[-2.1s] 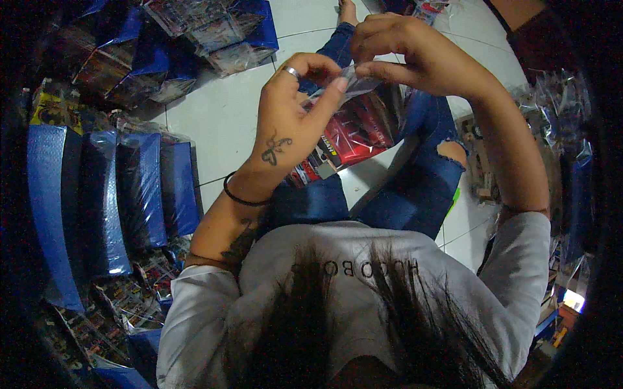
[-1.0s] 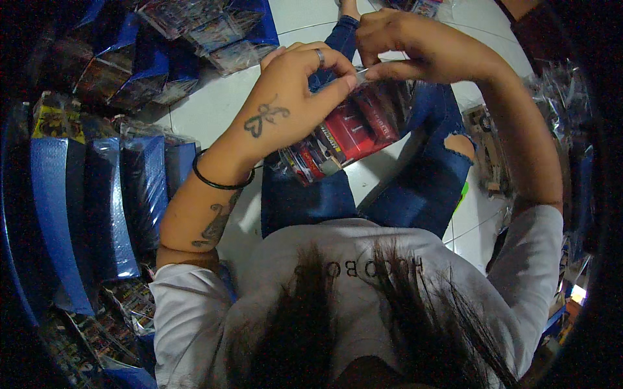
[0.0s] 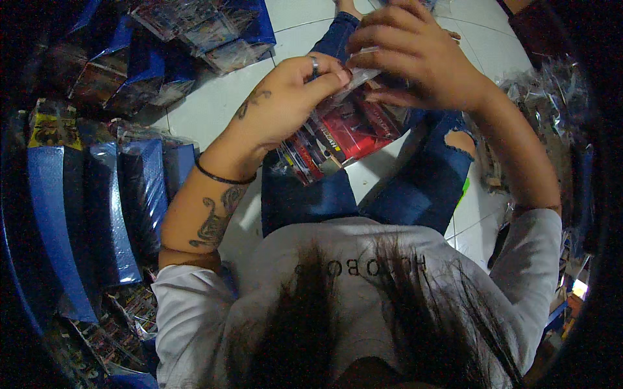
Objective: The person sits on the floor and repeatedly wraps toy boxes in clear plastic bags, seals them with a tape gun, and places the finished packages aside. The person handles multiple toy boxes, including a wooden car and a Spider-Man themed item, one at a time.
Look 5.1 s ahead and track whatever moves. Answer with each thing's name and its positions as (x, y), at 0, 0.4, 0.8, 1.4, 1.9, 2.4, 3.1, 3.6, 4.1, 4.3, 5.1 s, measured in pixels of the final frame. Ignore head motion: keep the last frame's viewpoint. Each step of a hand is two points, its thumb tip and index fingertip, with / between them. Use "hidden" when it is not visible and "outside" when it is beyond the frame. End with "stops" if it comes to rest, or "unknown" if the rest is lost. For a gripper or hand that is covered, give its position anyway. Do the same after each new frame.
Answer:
red Spider-Man toy truck in clear bag: (343, 128) (350, 121) (342, 128) (348, 129) (352, 127) (347, 129) (354, 127) (351, 129) (349, 131) (356, 123) (351, 129)
left hand: (343, 77)/(345, 81) (346, 99)/(338, 93) (312, 124)/(304, 115) (348, 96)/(341, 83) (325, 120)/(315, 112) (341, 92)/(339, 94) (344, 112)/(338, 108) (345, 110)/(341, 100) (346, 106)/(338, 99) (348, 111)/(345, 108) (349, 108)/(344, 103)
right hand: (371, 76)/(366, 64) (393, 83)/(383, 65) (365, 105)/(362, 93) (376, 100)/(367, 83) (376, 96)/(369, 83) (377, 93)/(370, 76) (386, 95)/(374, 80) (373, 105)/(365, 92) (375, 103)/(364, 90) (406, 82)/(397, 65) (385, 103)/(375, 90)

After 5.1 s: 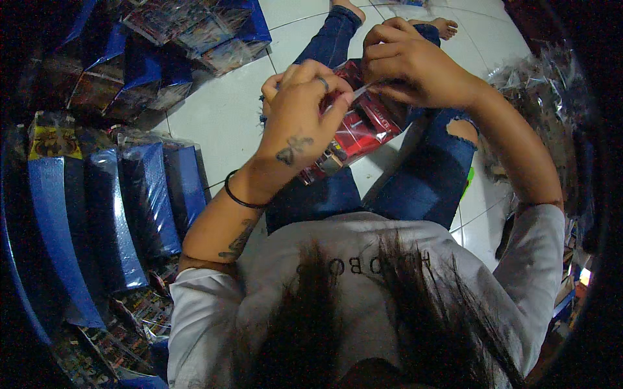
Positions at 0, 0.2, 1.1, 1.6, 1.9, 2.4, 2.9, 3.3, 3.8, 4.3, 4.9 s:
red Spider-Man toy truck in clear bag: (350, 123) (346, 124) (350, 119) (339, 118) (356, 110) (357, 107) (351, 110) (354, 114) (338, 96) (364, 111) (359, 115)
green and orange tape gun: (470, 176) (470, 176) (470, 176) (470, 176) (470, 176) (460, 184) (451, 83) (289, 85) (413, 224) (315, 62) (305, 99)
left hand: (347, 101)/(342, 96) (340, 92)/(339, 92) (324, 126)/(319, 121) (306, 144)/(302, 136) (331, 125)/(327, 111) (344, 164)/(339, 119) (351, 166)/(345, 128) (354, 164)/(349, 128) (339, 133)/(323, 91) (355, 168)/(352, 142) (357, 161)/(359, 126)
right hand: (384, 94)/(372, 81) (377, 100)/(366, 88) (393, 87)/(375, 72) (352, 151)/(332, 130) (352, 155)/(338, 132) (461, 179)/(481, 186) (480, 102)/(501, 59) (293, 79)/(279, 59) (428, 230)/(431, 203) (333, 16)/(330, 2) (307, 84)/(304, 54)

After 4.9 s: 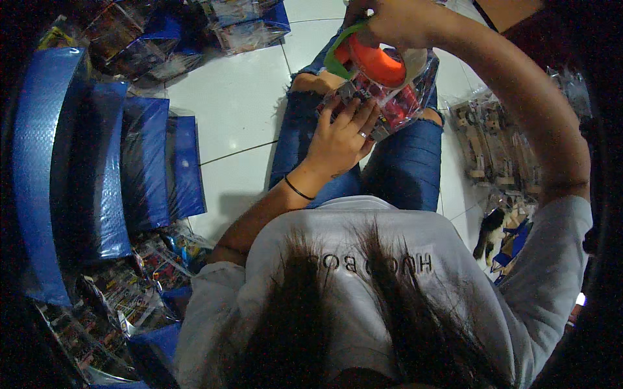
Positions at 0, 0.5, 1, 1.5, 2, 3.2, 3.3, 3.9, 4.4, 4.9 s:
red Spider-Man toy truck in clear bag: (380, 97) (378, 91) (386, 90) (378, 78) (358, 72) hidden hidden hidden hidden hidden
green and orange tape gun: (375, 56) (409, 108) (409, 153) (456, 164) (448, 174) stops
wooden toy truck with eagle graphics in clear bag: hidden hidden hidden hidden outside outside outside outside (465, 50) (427, 118)
left hand: (368, 142)/(377, 107) (366, 141)/(372, 108) (362, 136)/(368, 102) (361, 128)/(379, 108) (331, 103)/(291, 44) unknown
right hand: (363, 53)/(355, 34) (425, 137)/(424, 101) (407, 177)/(403, 145) (457, 176)/(466, 165) (407, 74)/(395, 50) unknown

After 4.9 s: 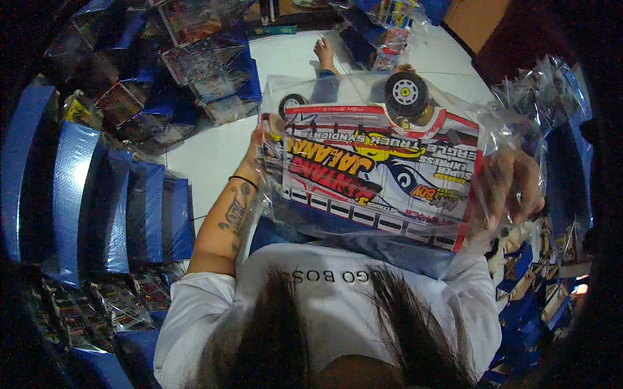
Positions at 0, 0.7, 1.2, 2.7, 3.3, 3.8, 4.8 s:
wooden toy truck with eagle graphics in clear bag: (375, 165) (331, 168) (349, 152) (331, 126) (331, 130) (353, 137) (352, 131)
left hand: (253, 123)/(286, 121) (236, 191)/(225, 125) (188, 80)/(209, 74) (250, 78)/(266, 87) (261, 97)/(277, 101) (290, 122)/(304, 122) (374, 173)/(354, 117)
right hand: (516, 186)/(491, 157) (487, 136)/(475, 127) (514, 131)/(503, 135) (382, 55)/(390, 48) (394, 104)/(394, 89) (389, 94)/(371, 35) (390, 143)/(378, 115)

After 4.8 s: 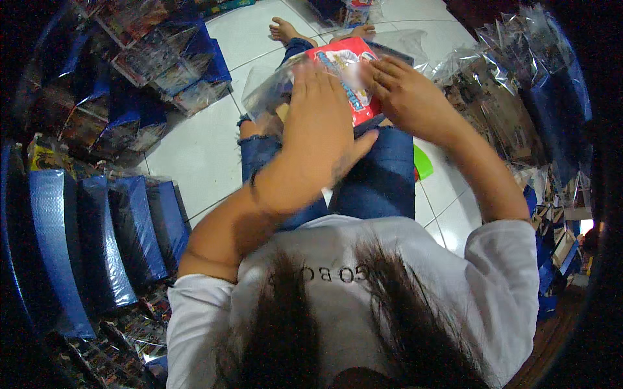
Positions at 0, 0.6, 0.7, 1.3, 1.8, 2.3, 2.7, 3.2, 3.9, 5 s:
green and orange tape gun: (422, 163) (418, 157) (418, 158) (340, 27) (385, 66) (362, 189) (421, 167) hidden hidden hidden
wooden toy truck with eagle graphics in clear bag: (336, 92) (333, 92) (332, 91) (329, 97) (318, 86) (329, 83) (336, 86) (312, 82) (321, 112) (315, 119)
left hand: (370, 137)/(336, 78) (364, 132)/(353, 111) (363, 132)/(353, 112) (360, 131)/(355, 114) (358, 123)/(354, 105) (351, 129)/(377, 104) (314, 154)/(346, 143) (319, 26)/(315, 14) (197, 124)/(203, 132) (324, 103)/(311, 108)
right hand: (382, 100)/(363, 71) (411, 160)/(423, 140) (414, 162)/(425, 144) (354, 10)/outside (410, 59)/(390, 26) (378, 196)/(378, 172) (426, 167)/(442, 162) (327, 152)/(354, 110) (394, 73)/(401, 43) (387, 96)/(398, 83)

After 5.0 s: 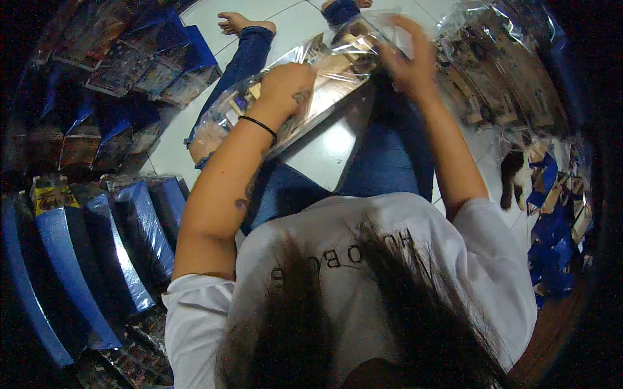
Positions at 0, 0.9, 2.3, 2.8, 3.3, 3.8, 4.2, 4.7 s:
green and orange tape gun: hidden (388, 9) (319, 18) (300, 23) (363, 127) (454, 122) (435, 96) (435, 96)
wooden toy truck with eagle graphics in clear bag: (307, 92) (306, 90) (310, 87) (312, 86) (313, 84) (325, 77) (315, 86) (313, 89)
left hand: (314, 73)/(302, 80) (322, 73)/(311, 82) (323, 82)/(321, 84) (325, 79)/(322, 80) (317, 71)/(313, 73) (330, 39)/(316, 41) (319, 38)/(306, 56) (320, 36)/(304, 55)
right hand: (386, 57)/(396, 42) (412, 20)/outside outside (297, 23)/(295, 13) (371, 147)/(374, 123) (460, 130)/(468, 125) (357, 101)/(367, 75) (351, 86)/(354, 81)

